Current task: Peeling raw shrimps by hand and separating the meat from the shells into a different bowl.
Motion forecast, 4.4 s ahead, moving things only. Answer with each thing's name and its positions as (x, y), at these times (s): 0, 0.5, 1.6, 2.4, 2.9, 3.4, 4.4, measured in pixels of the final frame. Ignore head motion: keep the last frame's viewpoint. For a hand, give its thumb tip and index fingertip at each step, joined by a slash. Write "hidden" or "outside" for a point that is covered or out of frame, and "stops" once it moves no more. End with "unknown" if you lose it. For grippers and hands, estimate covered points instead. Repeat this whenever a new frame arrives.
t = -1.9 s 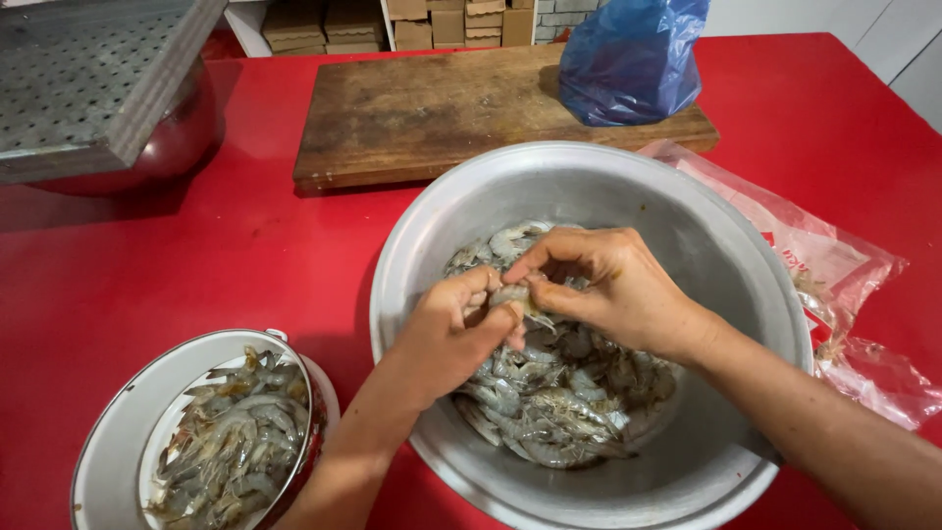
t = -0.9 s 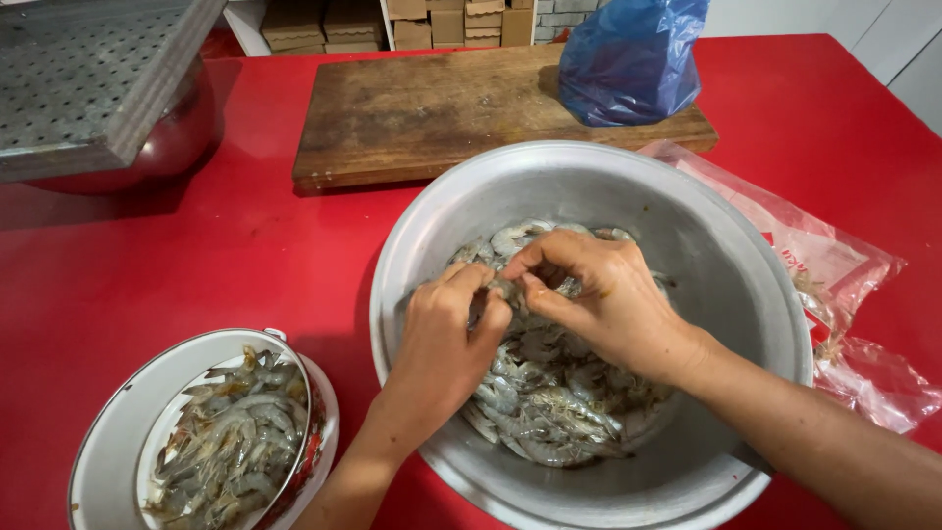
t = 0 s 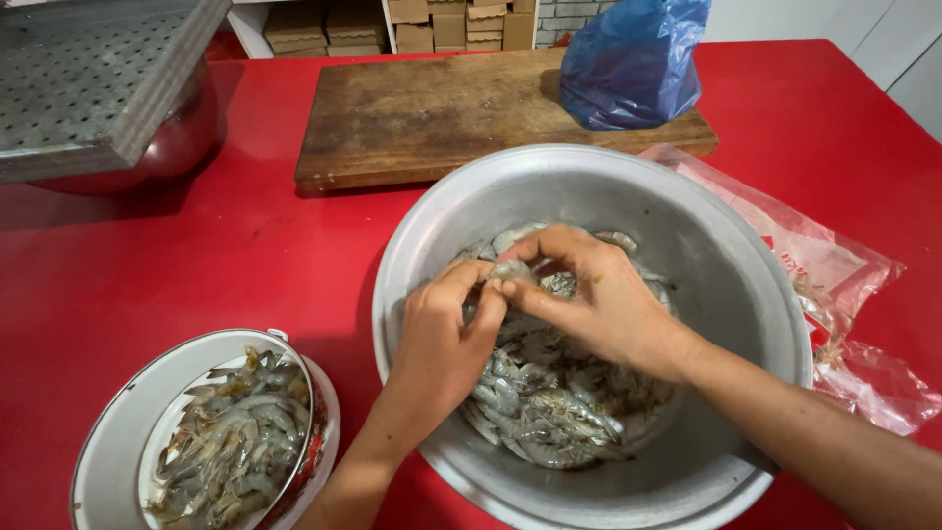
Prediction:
grey raw shrimp: (508, 274) (512, 272) (506, 286) (505, 288) (512, 296) (516, 292) (507, 280)
left hand: (497, 284)/(506, 287) (499, 289)/(503, 290) (499, 305)/(488, 333) (502, 301)/(492, 325) (516, 313)/(502, 335) (505, 302)/(520, 314) (511, 296)/(518, 293)
right hand: (509, 287)/(508, 259) (519, 283)/(525, 269) (511, 280)/(518, 279) (527, 282)/(512, 283) (526, 293)/(519, 293) (530, 275)/(519, 278) (524, 280)/(511, 265)

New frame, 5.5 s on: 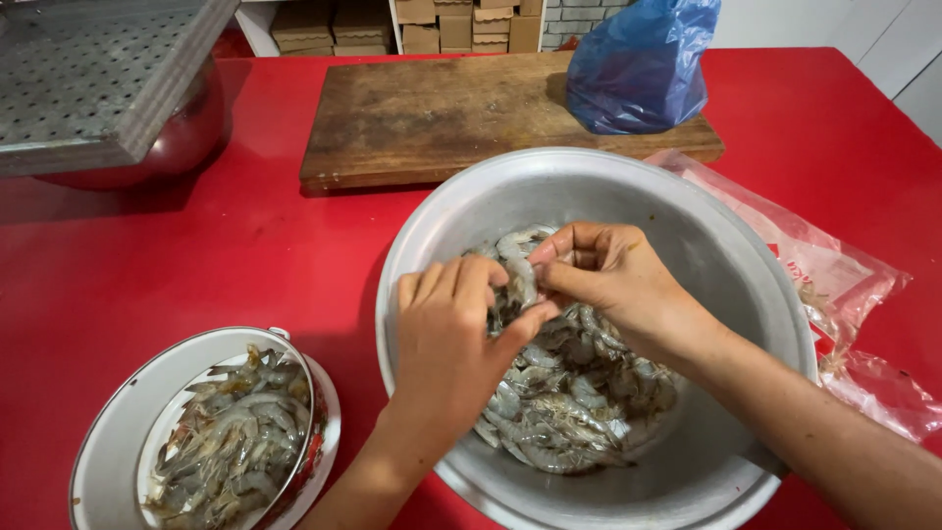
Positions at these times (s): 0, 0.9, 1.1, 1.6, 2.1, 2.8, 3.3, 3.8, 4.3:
grey raw shrimp: (520, 278) (517, 279) (509, 275) (498, 272) (498, 279) (503, 289) (176, 371) hidden hidden
left hand: (551, 306)/(501, 284) (505, 291)/(510, 306) (496, 280)/(508, 301) (478, 271)/(490, 289) (472, 279)/(492, 291) (477, 281)/(491, 306) (208, 344)/(199, 355) (498, 292)/(486, 290) (600, 271)/(631, 257)
right hand: (526, 272)/(534, 269) (513, 287)/(528, 281) (515, 287)/(527, 281) (534, 287)/(529, 267) (622, 223)/(626, 197) (863, 316)/(866, 312) (826, 304)/(832, 306) (832, 308)/(834, 308) outside/(931, 294)

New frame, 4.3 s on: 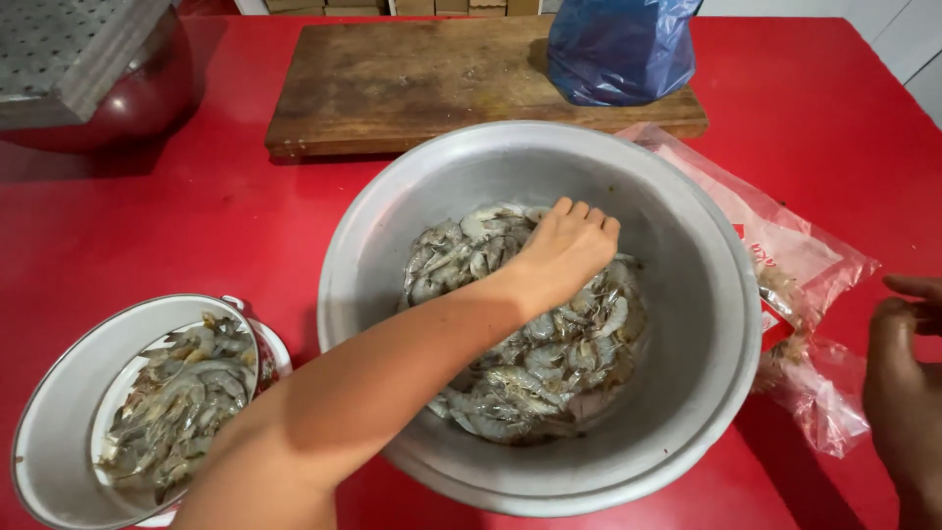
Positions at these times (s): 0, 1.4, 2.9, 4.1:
grey raw shrimp: hidden (550, 200) (482, 238) (476, 241)
left hand: (564, 249)/(596, 235) (553, 214)/(546, 234) (455, 257)/(461, 251) (451, 253)/(453, 258)
right hand: (901, 309)/(886, 280) (557, 267)/(561, 228) (515, 217)/(493, 235) (504, 253)/(498, 243)

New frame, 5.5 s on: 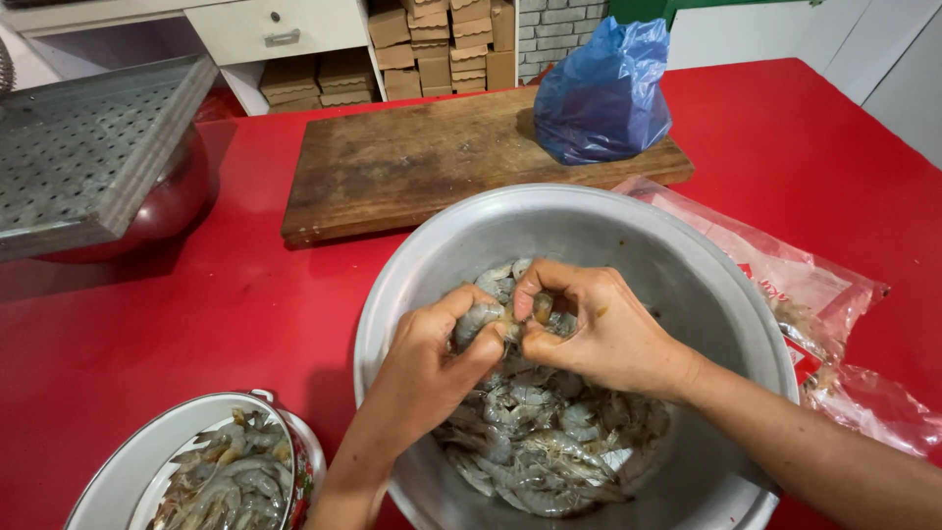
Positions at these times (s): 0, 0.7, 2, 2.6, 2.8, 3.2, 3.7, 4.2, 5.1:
left hand: (493, 333)/(504, 334) (496, 327)/(508, 333) (483, 326)/(488, 333) (488, 341)/(504, 325) (482, 333)/(501, 333) (487, 332)/(494, 335) (488, 337)/(500, 341) (488, 330)/(505, 343) (471, 309)/(499, 312)
right hand: (537, 334)/(526, 322) (527, 324)/(538, 313) (833, 335)/(815, 313) (543, 323)/(527, 294) (492, 335)/(496, 321) (491, 337)/(491, 320) (496, 324)/(491, 318) (499, 336)/(489, 312) (506, 299)/(493, 291)

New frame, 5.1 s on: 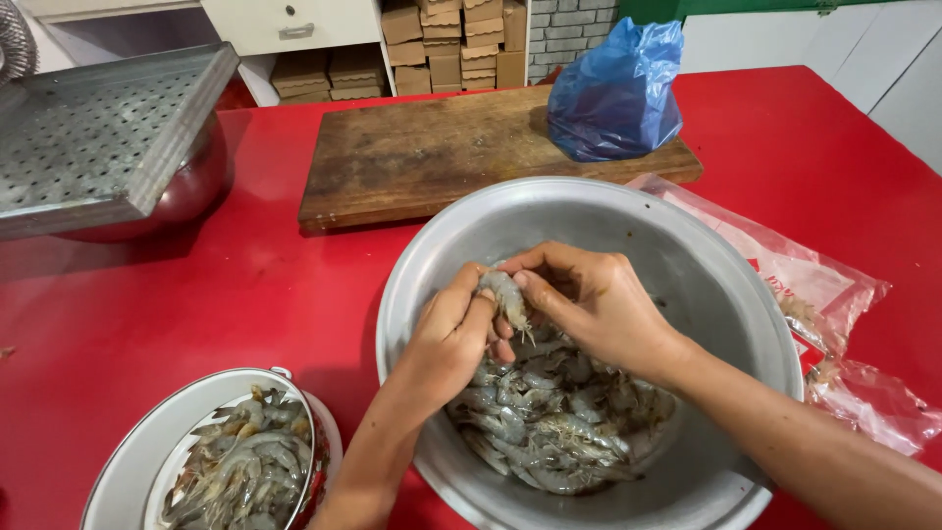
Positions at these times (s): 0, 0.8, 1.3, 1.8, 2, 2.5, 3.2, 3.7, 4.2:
left hand: (487, 293)/(514, 297) (520, 312)/(501, 306) (504, 309)/(490, 310) (510, 319)/(493, 317) (506, 325)/(492, 317) (507, 327)/(493, 326) (501, 300)/(498, 303) (499, 300)/(495, 323) (502, 300)/(499, 323)
right hand: (523, 283)/(510, 275) (518, 290)/(519, 278) (520, 302)/(517, 289) (524, 303)/(518, 293) (521, 307)/(518, 300) (515, 314)/(521, 306) (539, 290)/(536, 284) (492, 298)/(492, 282) (517, 300)/(520, 289)

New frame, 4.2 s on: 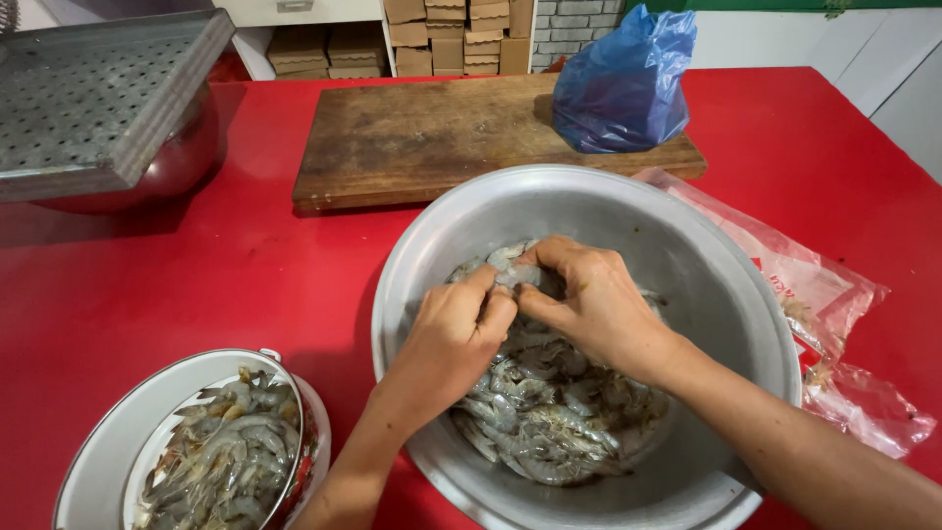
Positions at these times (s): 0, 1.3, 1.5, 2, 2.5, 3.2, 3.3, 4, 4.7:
left hand: (504, 290)/(499, 314) (499, 298)/(496, 323) (500, 301)/(497, 331) (500, 299)/(506, 327) (498, 302)/(495, 339) (496, 298)/(494, 333) (498, 296)/(494, 332) (507, 286)/(479, 273) (511, 291)/(500, 307)
right hand: (518, 291)/(522, 280) (505, 296)/(498, 280) (507, 300)/(499, 285) (522, 292)/(509, 279) (522, 302)/(509, 284) (506, 308)/(501, 296) (505, 307)/(501, 297) (530, 274)/(528, 261) (509, 279)/(520, 257)

